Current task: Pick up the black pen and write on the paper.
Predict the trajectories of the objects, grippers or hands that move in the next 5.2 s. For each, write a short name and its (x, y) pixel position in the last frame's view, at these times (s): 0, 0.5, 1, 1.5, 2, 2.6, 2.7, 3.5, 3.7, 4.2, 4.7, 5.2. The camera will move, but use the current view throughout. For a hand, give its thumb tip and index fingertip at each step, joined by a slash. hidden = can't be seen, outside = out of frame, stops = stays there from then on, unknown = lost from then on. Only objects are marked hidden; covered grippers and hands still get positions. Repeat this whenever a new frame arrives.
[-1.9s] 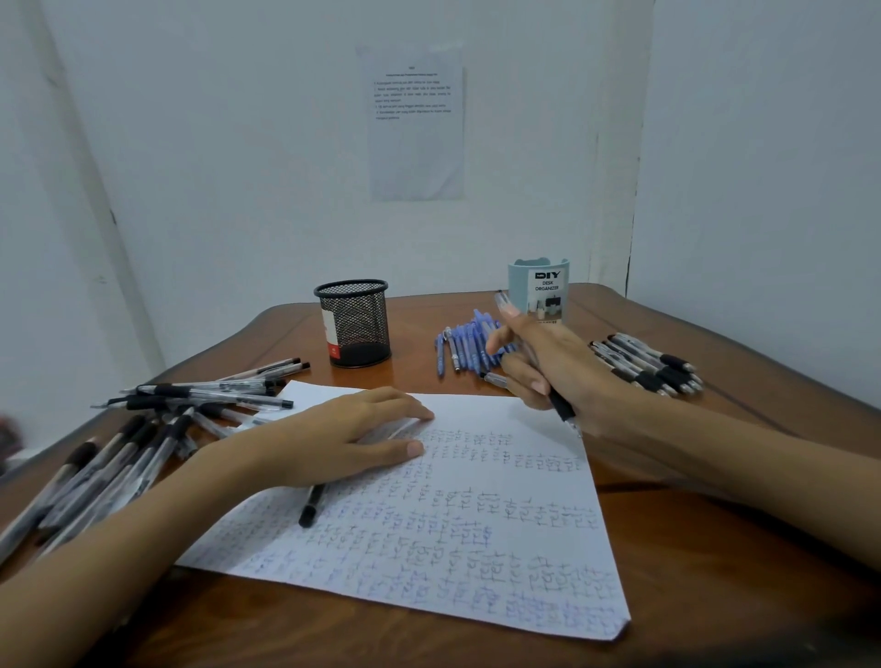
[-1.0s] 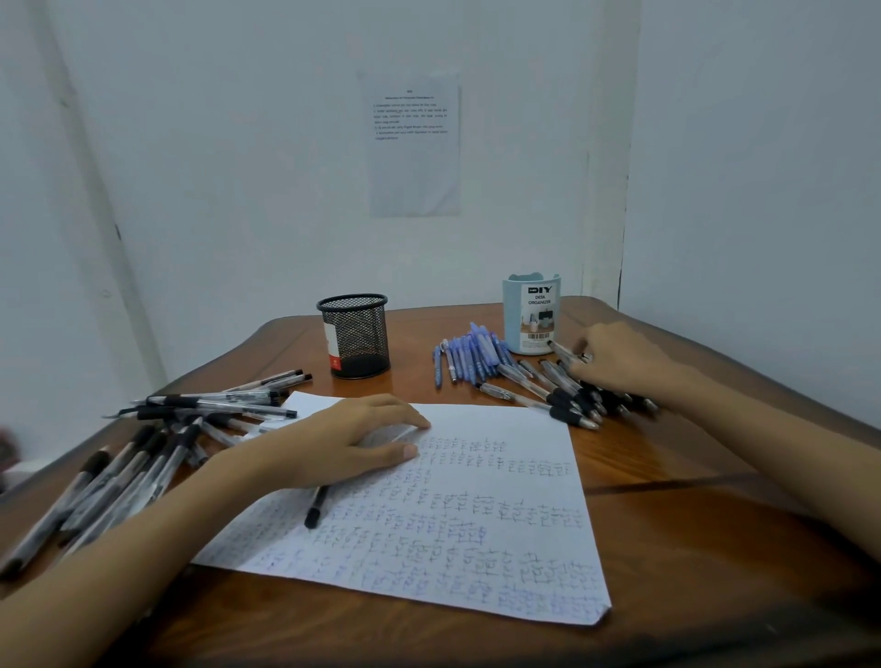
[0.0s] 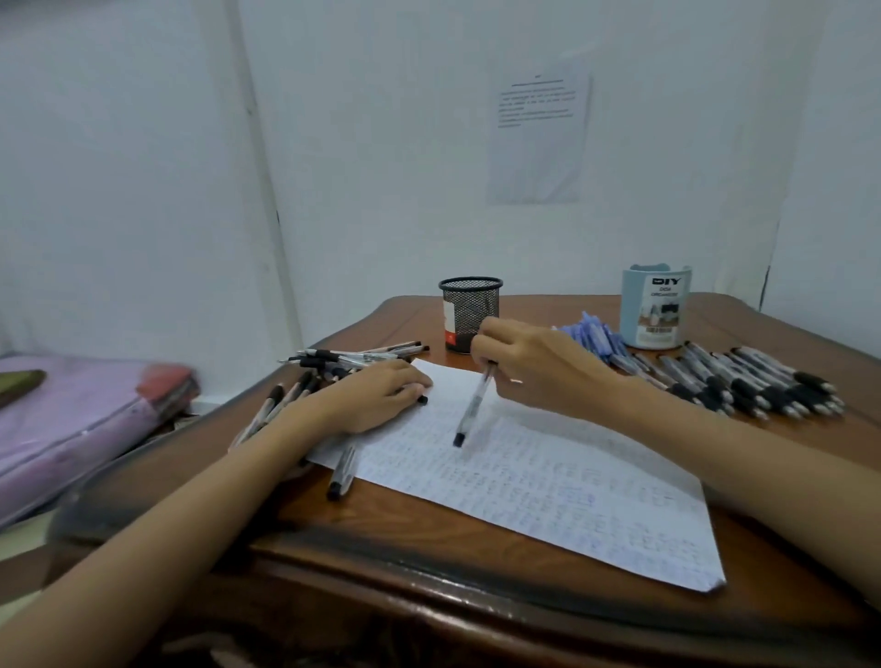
black pen with clear barrel: (476, 399) (675, 298) (648, 347) (701, 325) (672, 341) (646, 347) (641, 352) (645, 347) (643, 344) (655, 342) (662, 350) (657, 358)
left hand: (421, 384)/(433, 382) (524, 387)/(538, 382) (536, 408)/(554, 393) stops
right hand: (498, 360)/(490, 368) (650, 268)/(605, 318) (623, 314)/(629, 290) (628, 312)/(647, 318) (575, 374)/(622, 394) (593, 388)/(632, 399) (590, 387)/(623, 401) (595, 380)/(631, 393) (598, 380)/(634, 393) (591, 343)/(613, 367) (618, 318)/(618, 331) (614, 319)/(580, 337)

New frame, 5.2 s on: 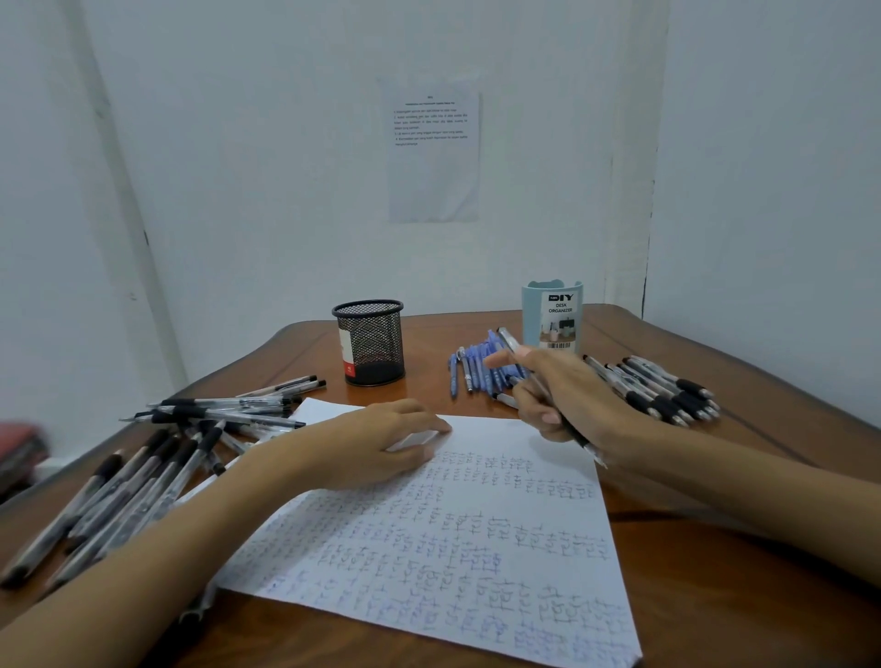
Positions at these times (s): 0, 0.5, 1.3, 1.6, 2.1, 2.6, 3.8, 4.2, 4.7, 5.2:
black pen with clear barrel: (548, 394) (571, 375) hidden hidden hidden hidden hidden hidden hidden hidden
black pen with clear barrel: (205, 598) (205, 598) (205, 598) (140, 584) (450, 343) (536, 365) (558, 380) stops
left hand: (441, 447)/(462, 424) (440, 446)/(462, 425) (204, 431)/(227, 415) (133, 470)/(161, 441) (293, 390)/(303, 388) (478, 433)/(477, 409) (470, 440)/(471, 404) stops
right hand: (511, 342)/(479, 364) (548, 358)/(537, 341) (237, 477)/(180, 463) (235, 518)/(217, 520) (448, 359)/(446, 238) (513, 371)/(514, 290) (490, 404)/(531, 428) (500, 419)/(537, 433) (499, 414)/(533, 432) (505, 412)/(534, 429)

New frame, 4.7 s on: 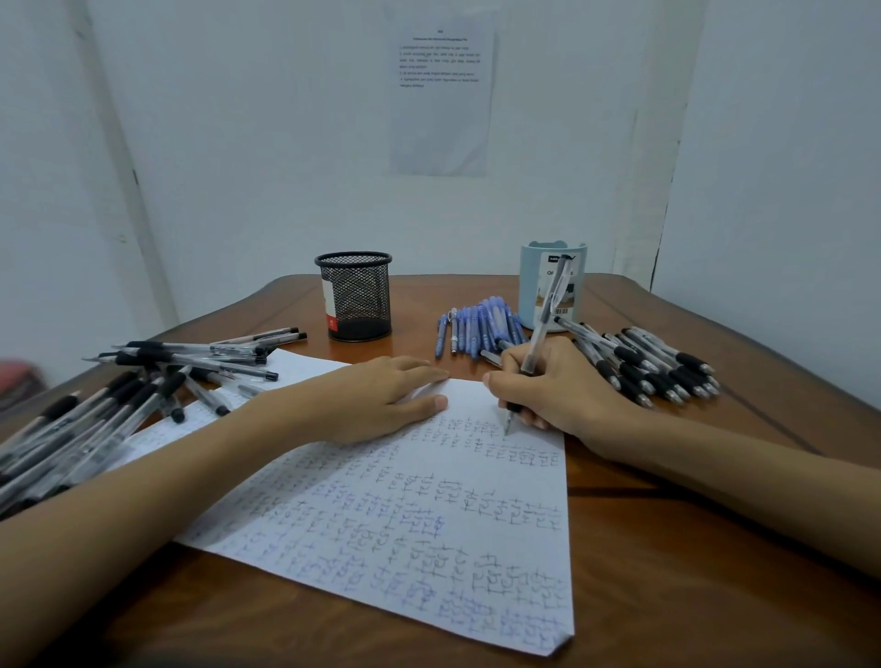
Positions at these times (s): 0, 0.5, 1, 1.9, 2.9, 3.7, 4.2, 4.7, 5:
black pen with clear barrel: (537, 342) (536, 338) (537, 331) (547, 362) (554, 341) hidden hidden hidden hidden
black pen with clear barrel: hidden hidden hidden hidden hidden hidden (210, 368) (261, 379) (376, 300)
left hand: (449, 398)/(456, 369) (449, 399)/(456, 369) (447, 399)/(457, 370) (442, 397)/(455, 370) (444, 397)/(457, 368) (428, 390)/(439, 365) (168, 362)/(184, 340) (128, 379)/(149, 363) (233, 332)/(246, 319)
right hand: (480, 376)/(512, 397) (486, 375)/(514, 394) (482, 368)/(513, 391) (507, 296)/(478, 340) (518, 312)/(496, 337) (559, 315)/(551, 290) (249, 359)/(257, 349) (267, 382)/(267, 384) (371, 266)/(369, 269)

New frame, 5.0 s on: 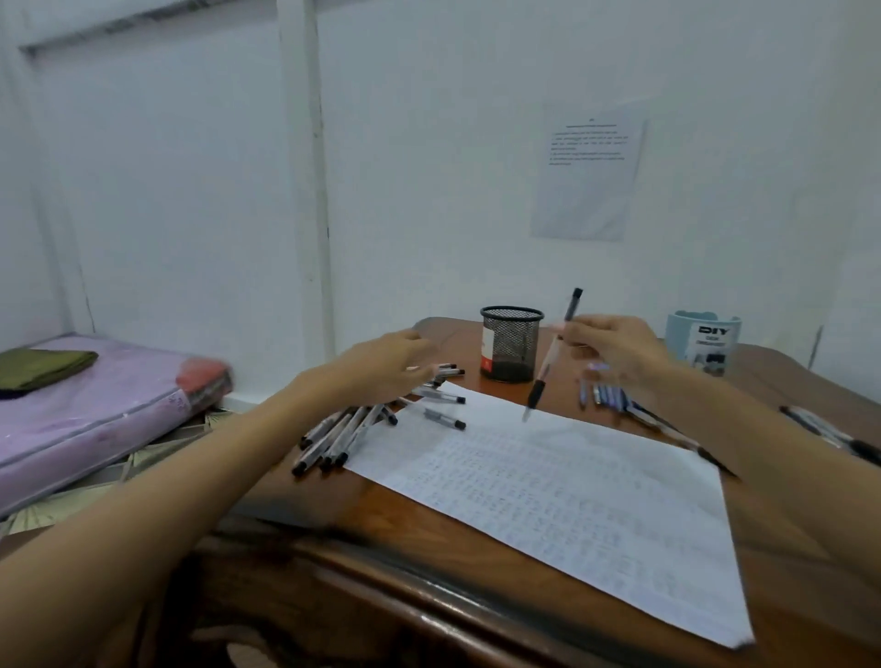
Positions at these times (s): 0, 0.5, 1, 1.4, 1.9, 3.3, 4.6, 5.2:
black pen with clear barrel: (553, 353) (713, 406) (735, 382) (719, 413) (711, 409) (715, 403) (684, 437) (769, 416)
left hand: (440, 364)/(441, 355) (614, 444)/(621, 428) (604, 448)/(614, 430) (602, 451)/(613, 433) (604, 451)/(613, 432) (602, 451)/(614, 431) (591, 445)/(598, 425) (592, 442)/(599, 423)
right hand: (551, 325)/(548, 328) (707, 359)/(700, 338) (681, 394)/(686, 372) (653, 390)/(629, 423) (633, 427)/(672, 461) (647, 428)/(680, 455) (649, 394)/(616, 422) (760, 401)/(742, 383)

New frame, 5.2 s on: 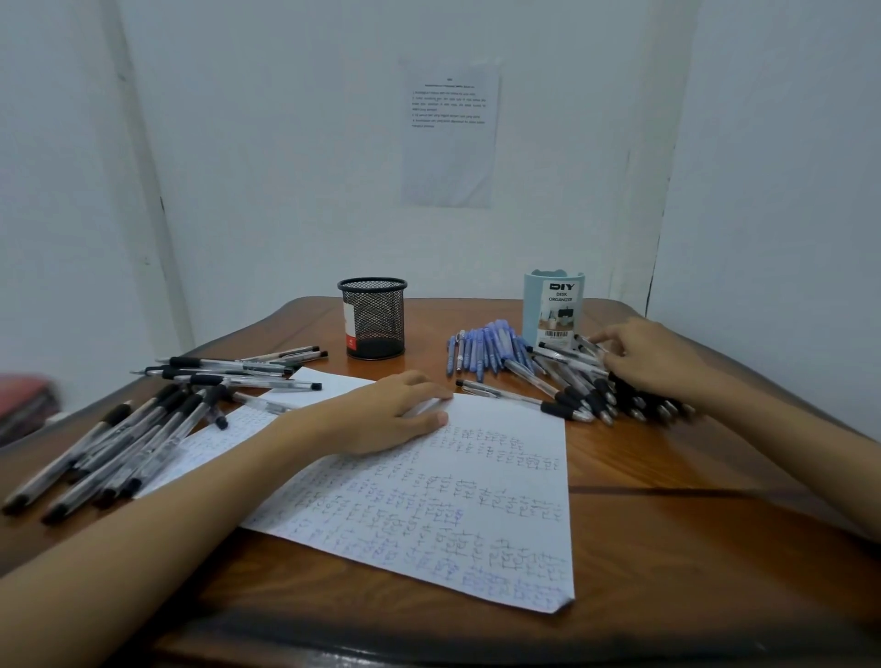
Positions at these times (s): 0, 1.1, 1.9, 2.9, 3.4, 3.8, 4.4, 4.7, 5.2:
black pen with clear barrel: (259, 404) (263, 405) (537, 351) (533, 363) (539, 366) (525, 373) (528, 371) (528, 368) (532, 365)
white sheet of paper with handwriting: (406, 474) (406, 474) (406, 474) (352, 479) stops
left hand: (450, 411)/(460, 390) (117, 431)/(133, 416) (407, 396)/(413, 373) (419, 423)/(439, 392) stops
right hand: (598, 349)/(585, 333) (270, 394)/(283, 396) (525, 294)/(512, 274) (512, 350)/(501, 352) (463, 372)/(506, 397) (466, 400)/(500, 410) (472, 399)/(502, 408) (475, 396)/(503, 408) (476, 390)/(506, 401)

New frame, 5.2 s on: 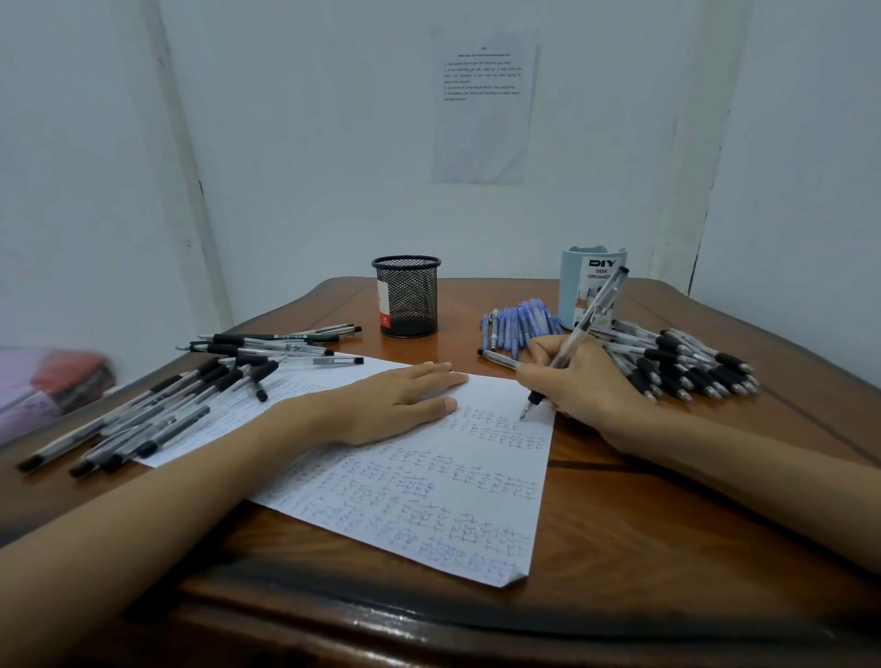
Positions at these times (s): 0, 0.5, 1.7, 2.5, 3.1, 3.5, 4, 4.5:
black pen with clear barrel: (319, 359) (319, 359) (319, 359) (313, 355) (309, 352) (456, 296) (590, 364) (565, 348)
left hand: (456, 399)/(474, 370) (457, 400)/(473, 370) (457, 399)/(473, 374) (389, 339)/(393, 331) (285, 336)/(273, 343) (350, 305)/(354, 292) (466, 383)/(475, 363) (484, 400)/(500, 378)
right hand: (513, 368)/(545, 378) (498, 344)/(526, 354) (558, 328)/(547, 319) (494, 303)/(486, 293) (339, 358)/(348, 349) (472, 246)/(463, 260) (571, 308)/(564, 299) (539, 334)/(536, 302)

